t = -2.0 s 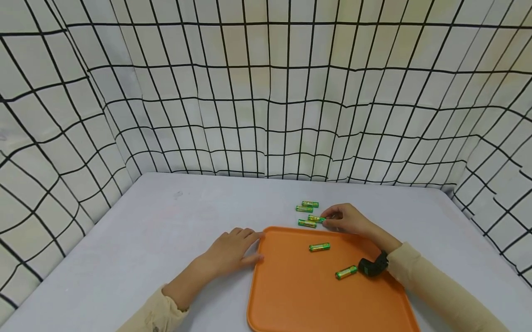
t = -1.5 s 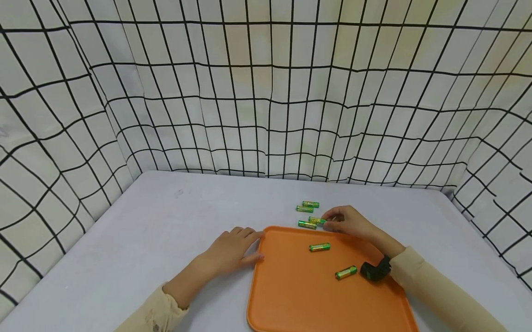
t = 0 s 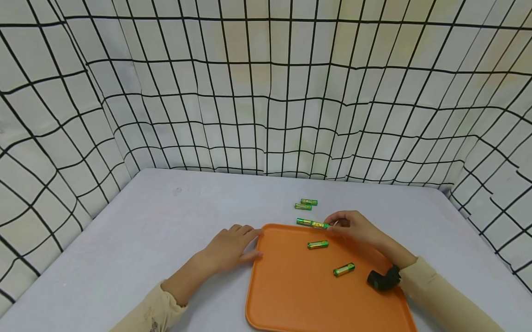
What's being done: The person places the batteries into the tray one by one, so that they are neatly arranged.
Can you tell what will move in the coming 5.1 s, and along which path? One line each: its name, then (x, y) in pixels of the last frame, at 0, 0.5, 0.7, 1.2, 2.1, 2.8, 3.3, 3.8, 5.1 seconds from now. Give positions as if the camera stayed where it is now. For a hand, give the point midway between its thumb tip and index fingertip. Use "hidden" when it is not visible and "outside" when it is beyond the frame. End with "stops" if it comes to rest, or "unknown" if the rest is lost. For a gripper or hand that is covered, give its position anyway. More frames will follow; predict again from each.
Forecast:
green AA battery: (320, 225) (319, 230) (319, 232) (320, 237) (319, 240) (320, 244) stops
right hand: (316, 226) (314, 230) (314, 231) (316, 235) (316, 239) (317, 242) (317, 243) (316, 240) (314, 226)

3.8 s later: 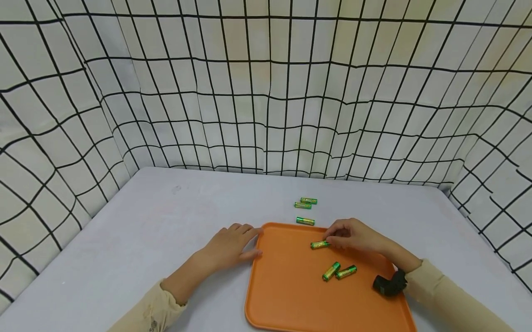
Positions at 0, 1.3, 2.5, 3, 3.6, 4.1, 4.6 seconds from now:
right hand: (316, 239) (314, 225) (306, 220) stops

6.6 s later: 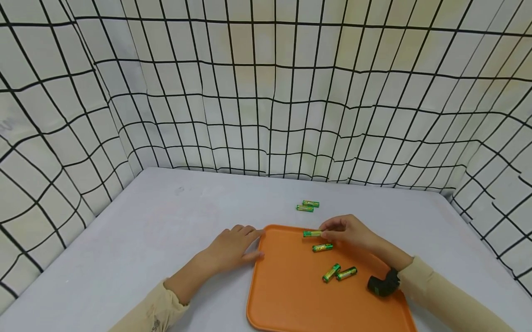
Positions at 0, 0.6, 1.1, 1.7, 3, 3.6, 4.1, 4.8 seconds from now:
green AA battery: (313, 234) (312, 241) (311, 244) stops
right hand: (311, 232) (309, 237) (309, 241) (309, 243) (309, 234) (311, 224) (313, 213) (312, 208)

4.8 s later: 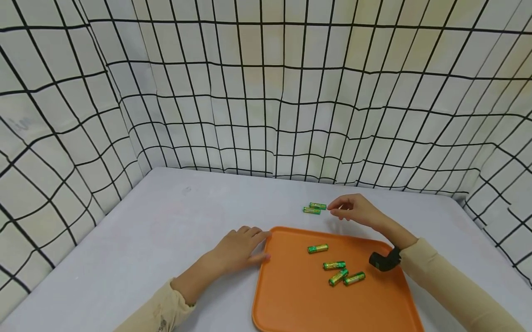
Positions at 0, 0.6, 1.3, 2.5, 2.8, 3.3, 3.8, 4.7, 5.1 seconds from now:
right hand: (319, 210) (313, 204) (309, 198) (309, 206) stops

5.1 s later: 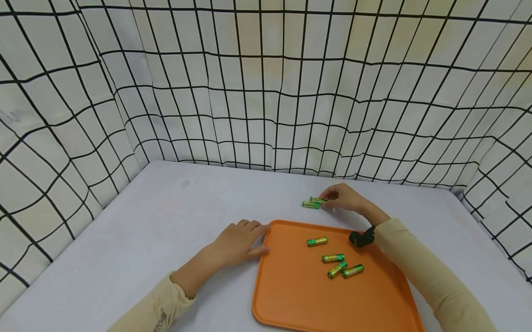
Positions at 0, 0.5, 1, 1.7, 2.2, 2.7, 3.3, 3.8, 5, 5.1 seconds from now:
green AA battery: (318, 200) (317, 201) (321, 205) (322, 219) (321, 229) (314, 246) (306, 264) (301, 281) stops
right hand: (310, 203) (310, 204) (314, 207) (316, 219) (314, 231) (309, 245) (300, 262) (294, 276) stops

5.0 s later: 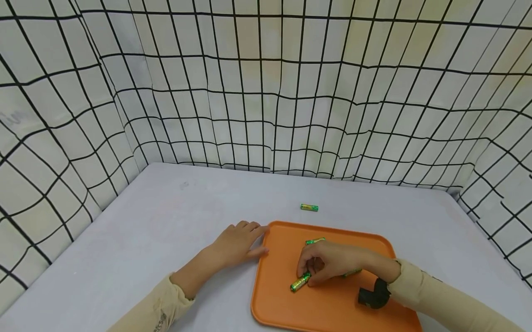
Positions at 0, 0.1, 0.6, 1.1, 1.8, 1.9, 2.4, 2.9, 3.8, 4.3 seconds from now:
right hand: (294, 279) (294, 278) (295, 264) (301, 245) (309, 224) (309, 221) (310, 211) (309, 205) (303, 208) (304, 209)

